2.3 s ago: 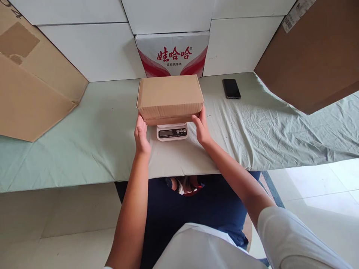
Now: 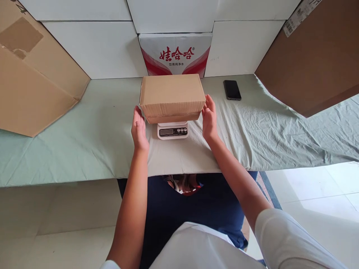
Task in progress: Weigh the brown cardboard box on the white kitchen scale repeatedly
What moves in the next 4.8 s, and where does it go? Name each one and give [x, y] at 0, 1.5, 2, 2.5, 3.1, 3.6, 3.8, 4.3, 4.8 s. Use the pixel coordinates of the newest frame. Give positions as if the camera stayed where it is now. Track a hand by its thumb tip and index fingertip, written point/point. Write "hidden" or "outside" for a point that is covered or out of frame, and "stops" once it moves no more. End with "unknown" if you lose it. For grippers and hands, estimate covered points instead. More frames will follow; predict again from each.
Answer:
brown cardboard box: [172, 98] [169, 74] [172, 83] [171, 83] [171, 83] [170, 77] [170, 75] [174, 100] [172, 99]
right hand: [206, 108]/[207, 95] [188, 83]/[196, 68] [192, 86]/[197, 76] [206, 86]/[213, 80] [194, 86]/[194, 80] [184, 92]/[192, 75] [189, 95]/[198, 73] [192, 119]/[201, 97] [196, 116]/[205, 97]

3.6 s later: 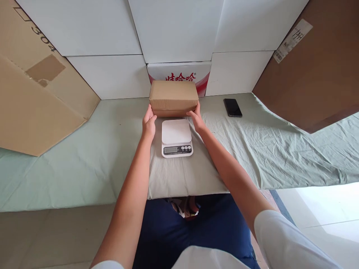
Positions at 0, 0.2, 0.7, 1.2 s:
brown cardboard box: [173, 98] [174, 98] [177, 119] [176, 118]
left hand: [156, 114]/[150, 102] [154, 123]/[146, 108] [156, 147]/[147, 131] [135, 147]/[145, 130]
right hand: [187, 111]/[194, 96] [192, 116]/[200, 96] [196, 139]/[203, 117] [200, 136]/[207, 116]

